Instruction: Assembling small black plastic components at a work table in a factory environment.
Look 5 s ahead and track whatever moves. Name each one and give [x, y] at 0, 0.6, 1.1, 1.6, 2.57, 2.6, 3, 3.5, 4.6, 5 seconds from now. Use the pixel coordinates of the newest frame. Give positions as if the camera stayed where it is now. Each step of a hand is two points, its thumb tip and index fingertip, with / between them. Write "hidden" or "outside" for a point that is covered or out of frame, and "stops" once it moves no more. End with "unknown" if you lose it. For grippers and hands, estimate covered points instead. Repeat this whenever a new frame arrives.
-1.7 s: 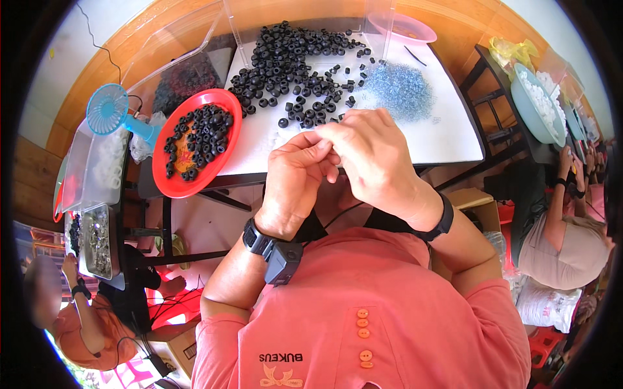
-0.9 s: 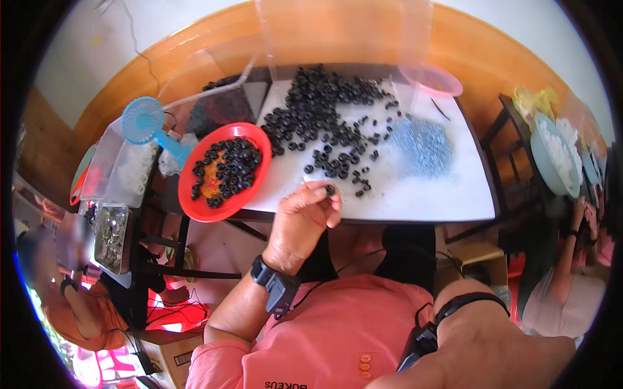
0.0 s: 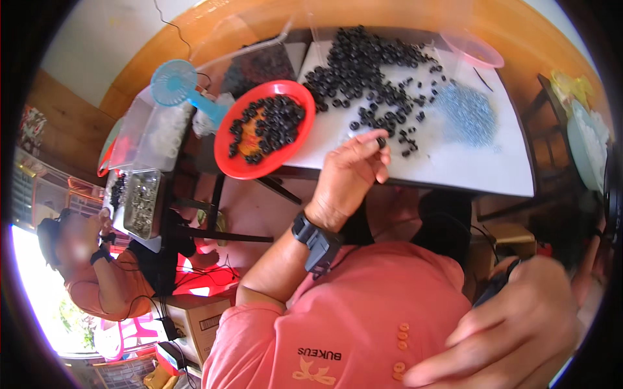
black plastic round cap: [381, 142] [386, 159] [394, 151] [389, 155] [395, 151] [397, 151] [402, 152] [394, 152] [400, 157] hidden
left hand: [376, 140]/[390, 132] [375, 154]/[387, 147] [384, 152]/[396, 144] [381, 155]/[392, 148] [385, 149]/[398, 144] [388, 149]/[400, 144] [395, 151]/[401, 146] [391, 155]/[394, 146] [394, 157]/[400, 151] [392, 157]/[395, 150]
right hand: outside/[436, 387] [553, 348]/[575, 311] unknown

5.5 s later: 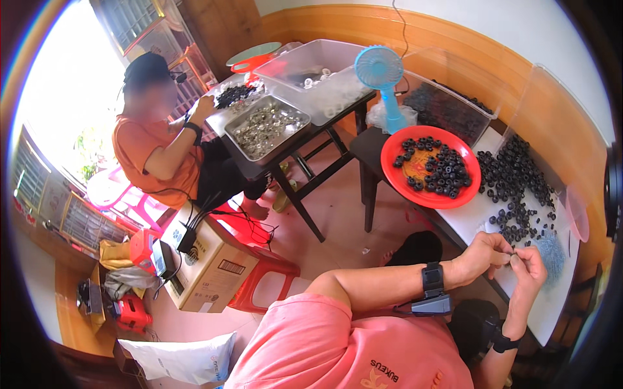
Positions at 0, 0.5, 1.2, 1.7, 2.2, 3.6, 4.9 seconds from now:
black plastic round cap: hidden hidden [499, 257] [501, 257] [504, 264] hidden [511, 278]
left hand: [508, 257]/[508, 255] [508, 258]/[510, 256] [495, 254]/[498, 251] [497, 253]/[500, 252] [501, 259]/[499, 265] [502, 284]/[512, 280] [505, 278]/[513, 276]
right hand: [514, 257]/[516, 256] [517, 263]/[517, 258] [505, 262]/[509, 260] [499, 267]/[509, 262] [497, 264]/[510, 262] [505, 282]/[509, 280] [515, 284]/[512, 282]

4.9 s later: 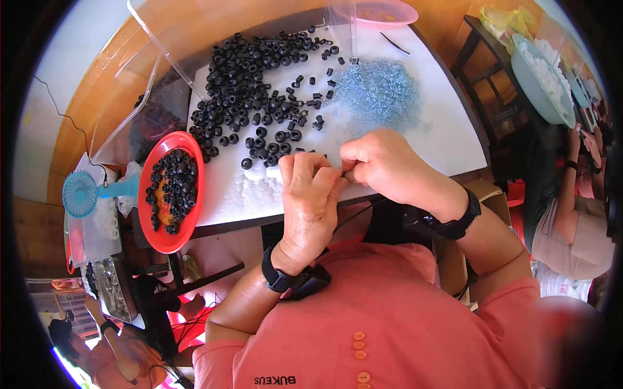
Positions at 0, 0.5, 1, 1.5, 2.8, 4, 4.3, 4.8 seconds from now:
blue portable fan: [95, 193] [95, 193] [95, 193] [95, 193] [96, 202] [106, 176] stops
left hand: [338, 181]/[341, 174] [338, 183]/[339, 179] [351, 182]/[347, 174] [202, 178]/[190, 171] [124, 193]/[118, 193] [130, 180]/[125, 178] [134, 186]/[129, 181] [145, 199]/[133, 188]
right hand: [359, 171]/[352, 173] [354, 178]/[353, 178] [363, 176]/[364, 173] [373, 161]/[372, 162] [389, 163]/[385, 160] [381, 171]/[376, 163] [136, 213]/[108, 198] [104, 178]/[83, 165]

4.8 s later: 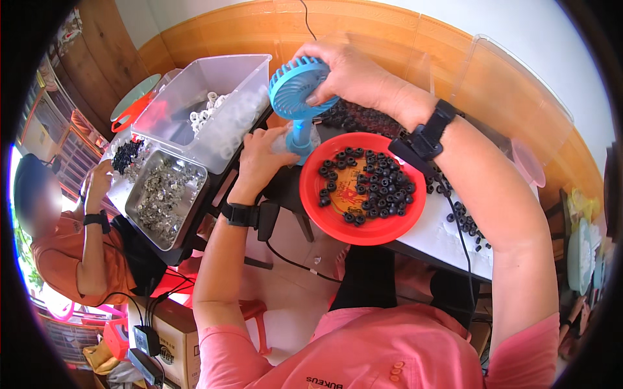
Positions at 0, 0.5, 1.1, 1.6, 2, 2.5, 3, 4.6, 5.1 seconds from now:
blue portable fan: [302, 107] [310, 96] [322, 92] [310, 94] [308, 97] [316, 104] [321, 103] [317, 98] [311, 97]
crumpled clear plastic bag: [288, 144] [271, 132] [267, 107] [276, 124] [270, 112] [267, 110] [287, 116] [293, 134] [294, 134]
left hand: [293, 155]/[288, 134] [254, 144]/[253, 133] [262, 120]/[255, 101] [266, 125]/[263, 111] [261, 121]/[264, 107] [257, 116]/[270, 107] [274, 125]/[276, 116] [301, 116]/[305, 117] [299, 115]/[303, 114]
right hand: [310, 103]/[292, 65] [321, 89]/[308, 56] [340, 81]/[328, 51] [314, 84]/[305, 55] [314, 88]/[304, 62] [327, 98]/[315, 63] [336, 101]/[323, 63] [327, 91]/[326, 56] [303, 82]/[310, 48]

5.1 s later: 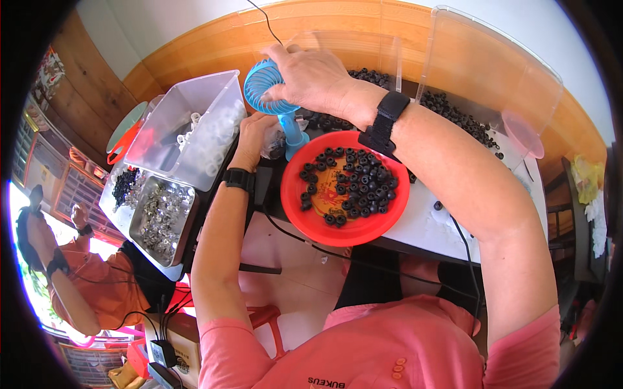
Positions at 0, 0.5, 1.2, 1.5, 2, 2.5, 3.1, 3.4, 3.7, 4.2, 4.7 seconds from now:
black plastic round cap: [438, 205] [438, 205] [438, 205] [438, 205] [435, 204] hidden hidden hidden hidden hidden [468, 235]
left hand: [277, 122]/[283, 121] [268, 117]/[277, 120] [233, 125]/[236, 122] [333, 209]/[335, 205] [429, 209]/[433, 199] [428, 208]/[430, 201] [433, 210]/[432, 202] [434, 209]/[433, 200] [431, 213]/[433, 203] [441, 215]/[444, 211] [461, 230]/[467, 226]
right hand: [269, 92]/[271, 57] [285, 83]/[279, 59] [454, 203]/[456, 184] [495, 243]/[495, 237] [504, 257]/[504, 252] [499, 229]/[500, 226] [499, 223]/[499, 217] [501, 235]/[504, 232] [497, 238]/[499, 233] [493, 239]/[496, 236] [489, 243]/[497, 244]

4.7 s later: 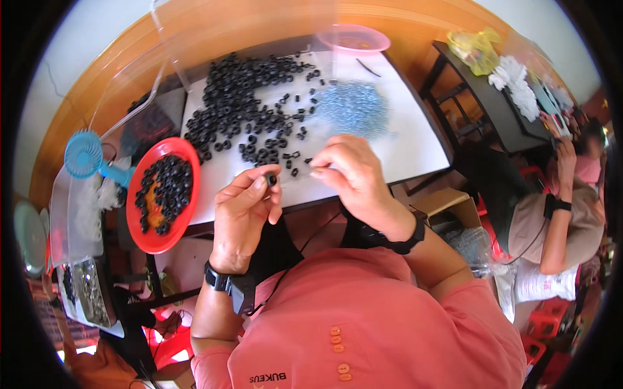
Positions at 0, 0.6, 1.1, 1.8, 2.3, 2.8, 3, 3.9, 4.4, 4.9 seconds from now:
black plastic round cap: [271, 179] [293, 180] [269, 186] [253, 177] [259, 165] [250, 153] [255, 156] [266, 169] [267, 171] [269, 173]
left hand: [260, 177]/[275, 167] [282, 178]/[296, 169] [258, 185]/[272, 177] [245, 178]/[257, 166] [252, 167]/[263, 157] [244, 158]/[251, 144] [248, 162]/[253, 148] [263, 173]/[266, 162] [265, 176]/[266, 165] [270, 177]/[270, 168]
right hand: [317, 171]/[324, 168] [301, 175]/[308, 170] [304, 180]/[302, 167] [315, 165]/[317, 164] [305, 175]/[298, 173] [260, 208]/[266, 196] [260, 213]/[266, 202] [272, 163]/[273, 157] [272, 167]/[271, 161] [279, 170]/[276, 161]

